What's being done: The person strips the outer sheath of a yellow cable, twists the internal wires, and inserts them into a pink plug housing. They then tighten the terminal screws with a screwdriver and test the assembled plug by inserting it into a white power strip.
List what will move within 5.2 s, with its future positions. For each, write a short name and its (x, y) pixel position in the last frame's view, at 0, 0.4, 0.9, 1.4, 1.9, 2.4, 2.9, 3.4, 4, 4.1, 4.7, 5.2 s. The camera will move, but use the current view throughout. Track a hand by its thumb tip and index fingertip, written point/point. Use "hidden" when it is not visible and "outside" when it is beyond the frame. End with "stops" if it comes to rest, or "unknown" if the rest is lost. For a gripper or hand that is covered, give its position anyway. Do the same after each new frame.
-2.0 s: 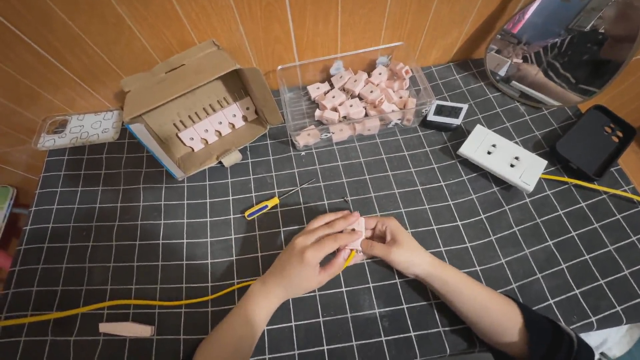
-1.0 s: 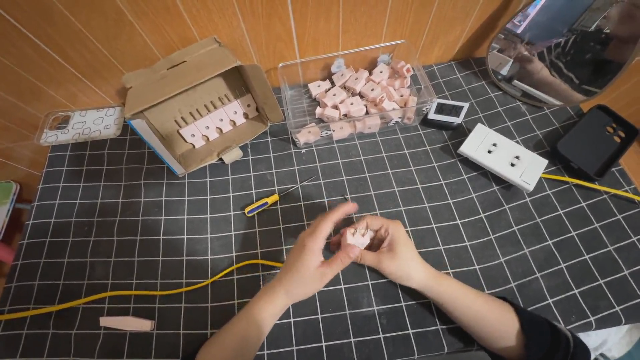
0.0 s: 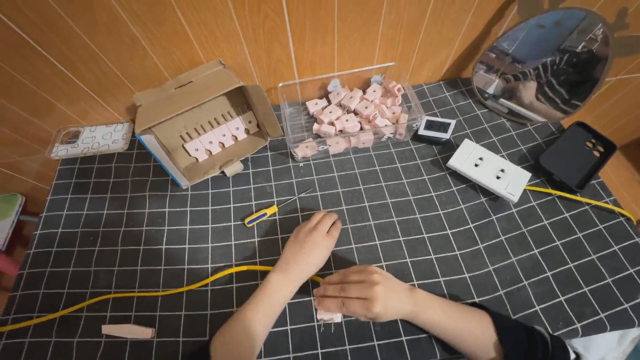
pink plug with yellow cable: (329, 313) (345, 242) (346, 227) (343, 236) (340, 235) (373, 196) (373, 196) (373, 197) stops
yellow and blue screwdriver: (272, 210) (272, 210) (272, 210) (272, 210) (272, 210) (278, 199) (324, 226) (323, 226) (325, 223) (325, 223) (325, 226) (331, 228)
left hand: (325, 236)/(336, 221) (325, 227)/(329, 220) (338, 236)/(343, 233) (344, 245)/(339, 224) (334, 232)/(335, 226) (267, 209)/(274, 199) (326, 229)/(318, 224) (317, 224)/(317, 231) (318, 231)/(329, 233) (320, 233)/(321, 215) (327, 234)/(324, 220) (335, 239)/(328, 219)
right hand: (331, 308)/(316, 301) (336, 257)/(330, 233) (337, 243)/(338, 215) (335, 250)/(332, 223) (336, 249)/(327, 229) (368, 201)/(361, 195) (368, 206)/(363, 194) (366, 209)/(366, 189) (367, 210)/(372, 193) (366, 211)/(371, 194) stops

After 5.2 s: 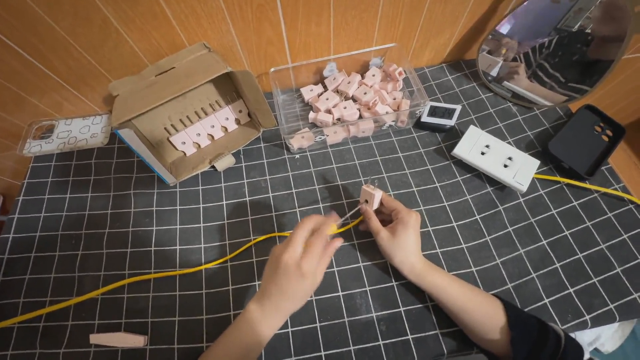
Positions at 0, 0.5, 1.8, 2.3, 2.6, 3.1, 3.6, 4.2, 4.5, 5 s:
pink plug with yellow cable: (371, 197) (371, 199) (364, 203) (367, 202) (367, 203) (367, 201) (368, 203) (351, 246) (338, 229) (333, 228)
yellow and blue screwdriver: (331, 229) (332, 229) (323, 230) (326, 228) (323, 229) (301, 203) (284, 207) stops
white power strip: (495, 158) (495, 158) (495, 158) (495, 158) (495, 158) (495, 158) (495, 158) (495, 158) (493, 157) (361, 241)
left hand: (336, 240)/(327, 219) (329, 236)/(333, 234) (325, 234)/(321, 223) (321, 237)/(330, 231) (322, 234)/(317, 210) (293, 210)/(301, 202) (356, 269)/(364, 260) (350, 259)/(350, 237) (333, 238)/(334, 220) (331, 233)/(331, 219)
right hand: (364, 208)/(367, 189) (363, 210)/(366, 190) (358, 214)/(359, 198) (361, 213)/(361, 201) (361, 213)/(362, 199) (356, 212)/(358, 201) (362, 213)/(361, 191) (360, 234)/(358, 224) (464, 173)/(510, 137) (362, 273)/(358, 214)

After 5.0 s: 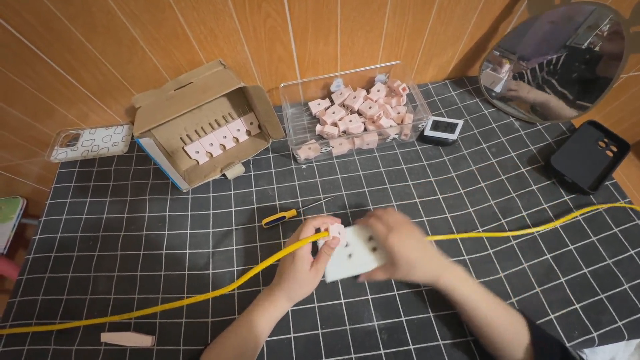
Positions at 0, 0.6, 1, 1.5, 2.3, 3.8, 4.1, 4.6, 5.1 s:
pink plug with yellow cable: (337, 235) (333, 251) stops
white power strip: (364, 249) (355, 253) stops
left hand: (335, 239)/(335, 226) (343, 260)/(336, 245) (342, 282)/(338, 233) (341, 281)/(336, 229) (342, 280)/(336, 226) (343, 280)/(331, 222) (343, 281)/(334, 225) (343, 280)/(331, 221) (342, 280)/(335, 228)
right hand: (365, 281)/(362, 223) (349, 289)/(350, 229) (362, 287)/(349, 226) (360, 284)/(343, 227) (360, 284)/(343, 224) (360, 284)/(342, 230) (360, 284)/(343, 227) (360, 283)/(342, 231) (359, 284)/(342, 225)

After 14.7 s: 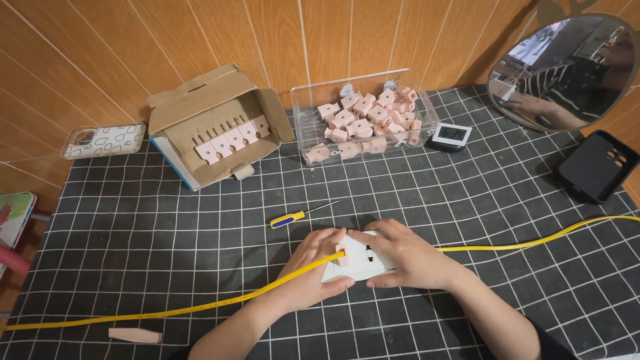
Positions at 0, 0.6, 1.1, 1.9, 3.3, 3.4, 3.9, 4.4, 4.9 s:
pink plug with yellow cable: (342, 255) (342, 255) (342, 255) (342, 255) (371, 247) stops
right hand: (368, 286)/(351, 232) (368, 287)/(355, 220) (368, 286)/(351, 231) (346, 276)/(365, 248) (366, 247)/(386, 258) (366, 248)/(385, 257) (361, 283)/(362, 222) (367, 282)/(369, 215) (366, 281)/(362, 227)

